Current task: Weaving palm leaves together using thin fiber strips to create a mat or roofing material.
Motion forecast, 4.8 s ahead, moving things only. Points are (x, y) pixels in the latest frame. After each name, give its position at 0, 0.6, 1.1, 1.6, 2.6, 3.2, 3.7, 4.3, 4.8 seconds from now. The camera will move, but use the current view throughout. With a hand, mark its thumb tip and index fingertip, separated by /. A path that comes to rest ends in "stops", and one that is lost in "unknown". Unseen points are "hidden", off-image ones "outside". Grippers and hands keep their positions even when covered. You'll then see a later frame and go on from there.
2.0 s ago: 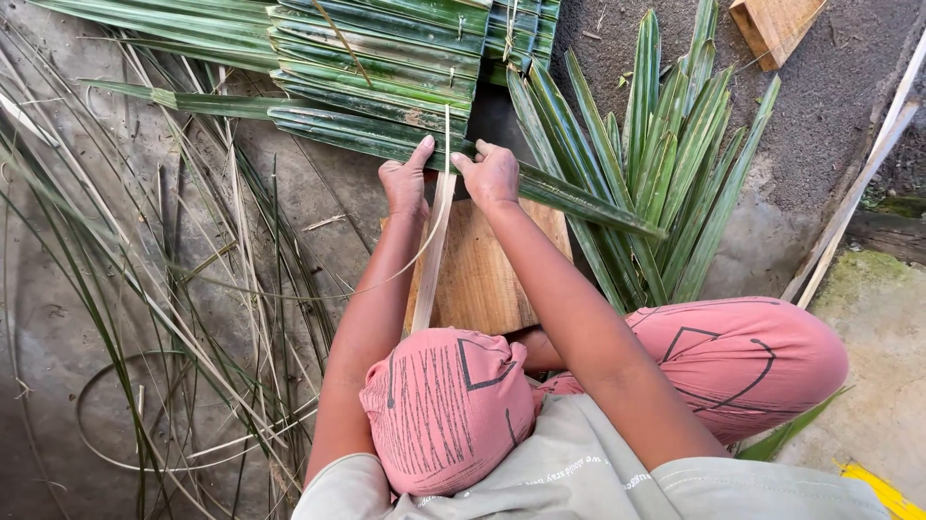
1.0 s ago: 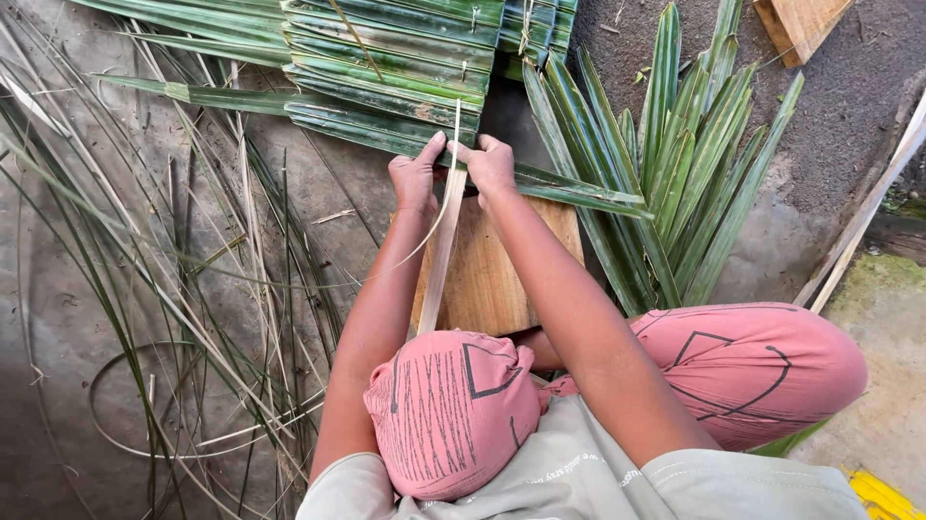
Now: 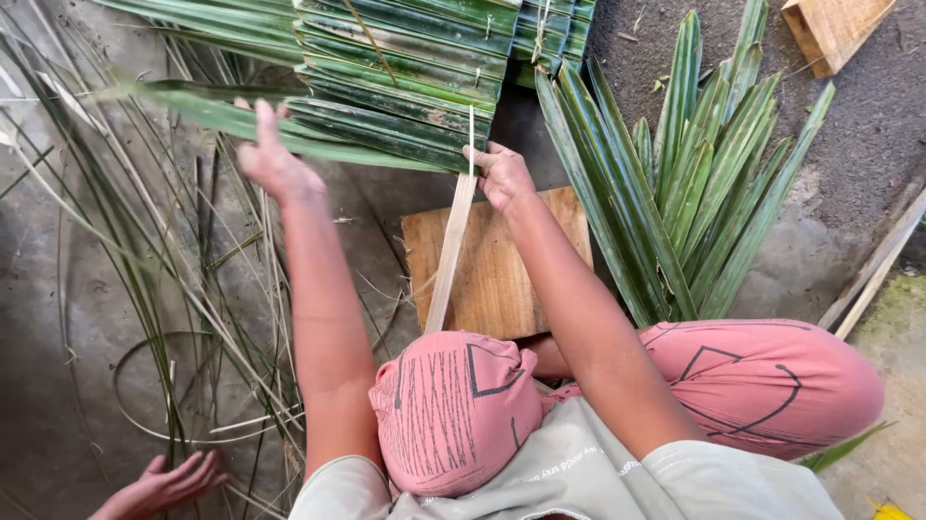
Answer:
long green palm leaf: (362, 142) (365, 147) (366, 145) (366, 148) (373, 138) (371, 127) (367, 124) (361, 118) (368, 115)
left hand: (260, 105)/(241, 105) (448, 135)/(436, 145) (448, 136)/(442, 145) (444, 133)/(440, 146) (450, 131)/(435, 146) (444, 129)/(434, 138) (441, 122)/(432, 136) (440, 112)/(438, 129) (445, 108)/(435, 126)
right hand: (462, 148)/(469, 144) (466, 147)/(474, 143) (464, 142)/(500, 128) (477, 141)/(482, 139) (477, 170)/(477, 201) (483, 153)/(480, 179) (479, 147)/(474, 155) (463, 120)/(467, 119) (469, 113)/(471, 111)

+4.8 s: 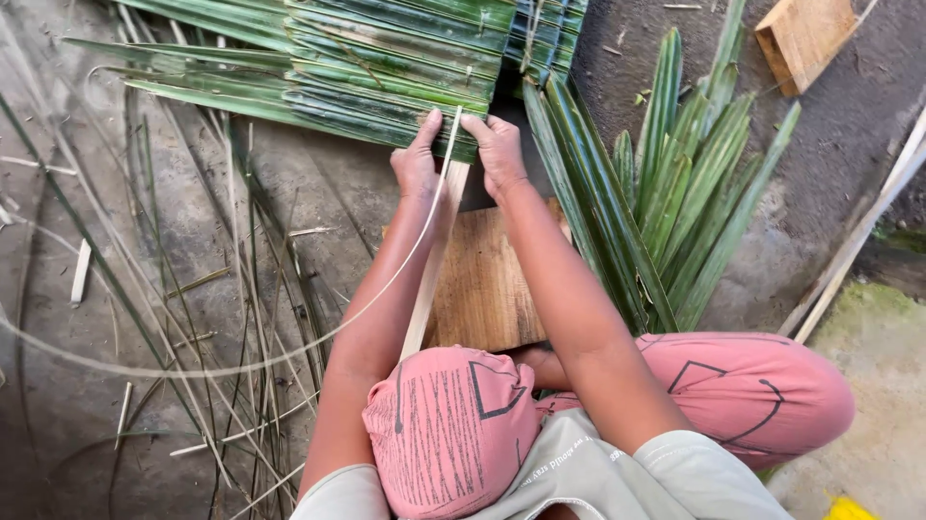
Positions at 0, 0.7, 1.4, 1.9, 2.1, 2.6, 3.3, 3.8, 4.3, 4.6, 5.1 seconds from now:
long green palm leaf: hidden (607, 195) (604, 194) (646, 177) (669, 170) (654, 194) (622, 215) (770, 135) (555, 242) (490, 218) (478, 195)
woven palm leaf panel on a wooden slat: (396, 61) (393, 58) (403, 62) (401, 63) (404, 64) (416, 58) (407, 54) (406, 75) stops
left hand: (436, 111)/(424, 128) (431, 108)/(434, 116) (444, 112)/(438, 121) (441, 114)/(439, 128) (438, 114)/(440, 131) (448, 113)/(452, 131) (437, 116)/(446, 131) (407, 155)/(432, 167) (441, 260)/(432, 243) (359, 186)/(357, 206) (342, 154)/(341, 171)
right hand: (461, 117)/(462, 115) (627, 200)/(630, 183) (603, 200)/(614, 190) (642, 177)/(652, 163) (672, 160)/(681, 148) (650, 186)/(655, 183) (615, 211)/(632, 211) (774, 104)/(783, 70) (508, 230)/(506, 217) (475, 225)/(478, 207) (492, 209)/(491, 190)

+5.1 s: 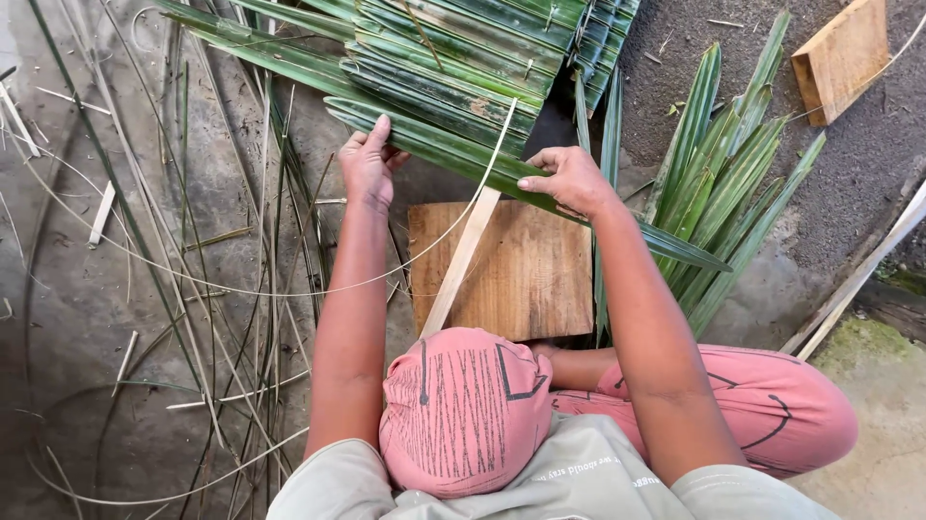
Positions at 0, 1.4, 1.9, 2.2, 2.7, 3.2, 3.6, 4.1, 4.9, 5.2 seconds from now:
long green palm leaf: (509, 176) (513, 175) (517, 175) (516, 173) (505, 173) (501, 165) (411, 133) (396, 134) stops
left hand: (381, 117)/(377, 133) (488, 153)/(479, 159) (485, 152)/(476, 156) (489, 149)/(477, 155) (487, 148)/(475, 159) (475, 161)/(469, 195) (331, 99)/(312, 86) (476, 148)/(467, 156) (469, 143)/(462, 161) (465, 143)/(459, 161)
right hand: (523, 191)/(523, 173) (510, 181)/(516, 167) (522, 182)/(527, 167) (512, 183)/(524, 167) (495, 166)/(510, 159) (492, 152)/(499, 151) (492, 157)/(499, 157) (486, 156)/(496, 155) (498, 183)/(494, 185) (498, 182)/(500, 171)

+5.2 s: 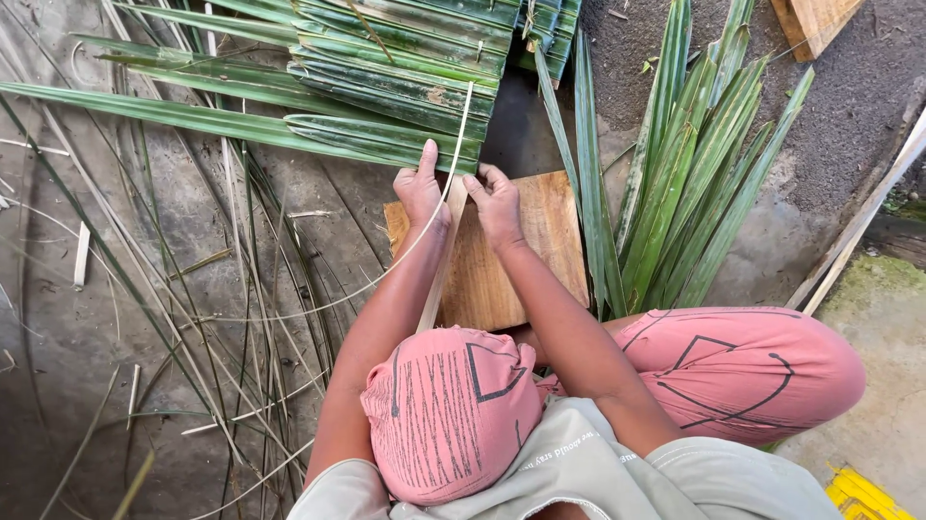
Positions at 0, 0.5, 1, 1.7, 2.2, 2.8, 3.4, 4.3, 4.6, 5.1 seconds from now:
long green palm leaf: (359, 143) (358, 144) (358, 144) (360, 146) (360, 142) (356, 146) (349, 130) (345, 136) stops
woven palm leaf panel on a wooden slat: (402, 43) (402, 43) (402, 43) (402, 43) (402, 43) (402, 43) (387, 55) (380, 54) stops
left hand: (427, 141)/(424, 160) (426, 142)/(424, 158) (427, 144)/(425, 158) (430, 143)/(426, 158) (427, 145)/(424, 160) (430, 145)/(423, 149) (427, 114)/(418, 134) (424, 126)/(421, 131) (426, 117)/(417, 129) (419, 121)/(418, 136)
right hand: (464, 176)/(465, 165) (466, 148)/(457, 143) (460, 144)/(468, 148) (487, 138)/(482, 144) (466, 176)/(464, 177) (486, 146)/(481, 152) (459, 122)/(463, 126) (447, 116)/(454, 115) (445, 118)/(452, 115) (443, 109)/(447, 103)

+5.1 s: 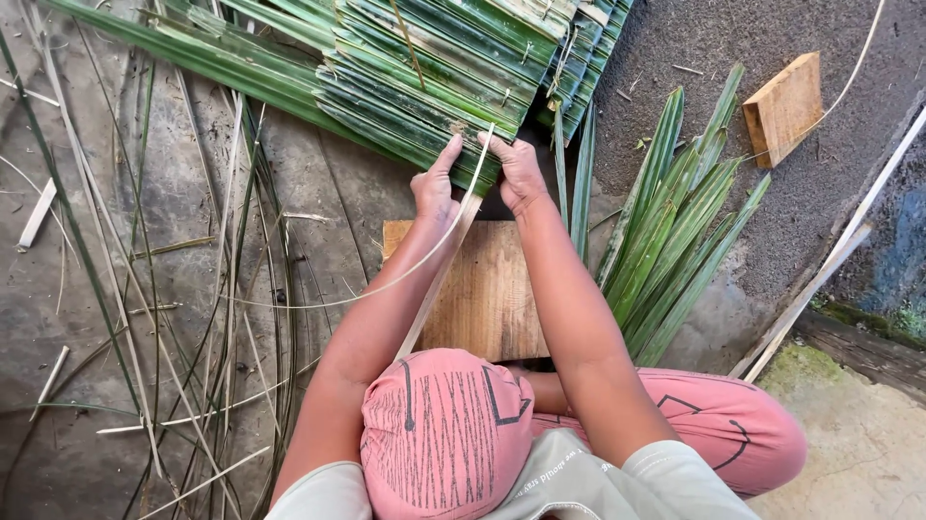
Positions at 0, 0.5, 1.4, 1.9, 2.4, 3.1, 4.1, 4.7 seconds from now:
long thin pale fiber strip: (289, 305) (289, 305) (289, 305) (213, 364) (451, 327) (500, 494) (395, 488) (371, 404)
left hand: (458, 140)/(450, 153) (461, 139)/(451, 146) (467, 137)/(461, 136) (461, 137)/(458, 146) stops
right hand: (481, 134)/(484, 130) (481, 138)/(481, 133) (540, 96)/(539, 79) (418, 77)/(426, 67) (522, 110)/(525, 109) (496, 140)/(503, 142) (485, 143)/(494, 142) (499, 138)/(514, 138)

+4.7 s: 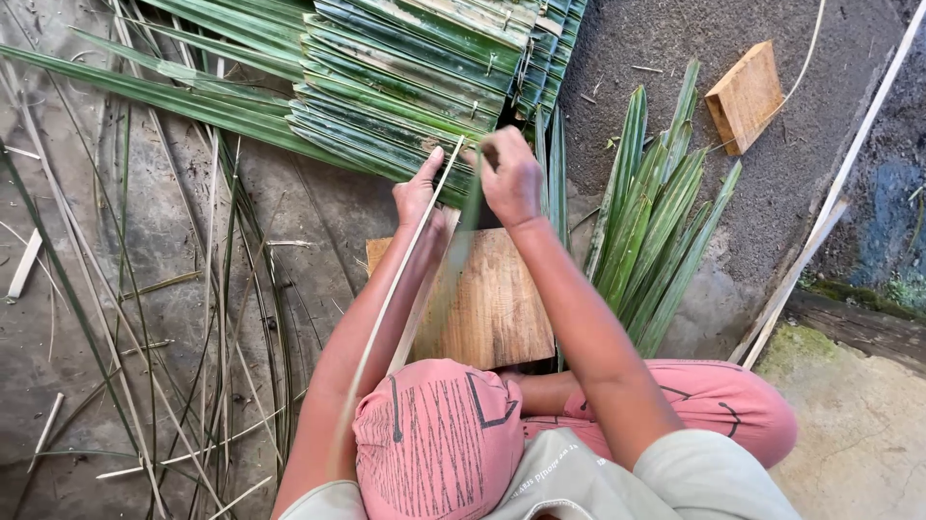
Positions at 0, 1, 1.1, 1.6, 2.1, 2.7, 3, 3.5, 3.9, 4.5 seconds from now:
long green palm leaf: (350, 155) (359, 156) (360, 155) (332, 146) (344, 143) (354, 153) stops
woven palm leaf panel on a wooden slat: (408, 87) (412, 84) (417, 84) (392, 50) (401, 60) (400, 87) (403, 86) (408, 86) (407, 88) (407, 75)
long thin pale fiber strip: (347, 426) (43, 404) (81, 436) (272, 344) (239, 367) (245, 450) (250, 433) (266, 427) (293, 420) (317, 377)
left hand: (441, 147)/(430, 160) (447, 167)/(429, 181) (447, 169)/(430, 183) (428, 155)/(421, 173) (430, 161)/(420, 174) (443, 159)/(429, 161) (447, 159)/(433, 158) (449, 165)/(430, 170) (448, 164)/(432, 171) (444, 160)/(436, 174)
right hand: (463, 150)/(478, 149) (475, 168)/(470, 153) (461, 167)/(464, 152) (452, 182)/(452, 172) (461, 162)/(451, 176) (469, 154)/(462, 162) (467, 157)/(462, 164) (464, 161)/(462, 165) (461, 170)/(456, 170) (444, 176)/(444, 179)

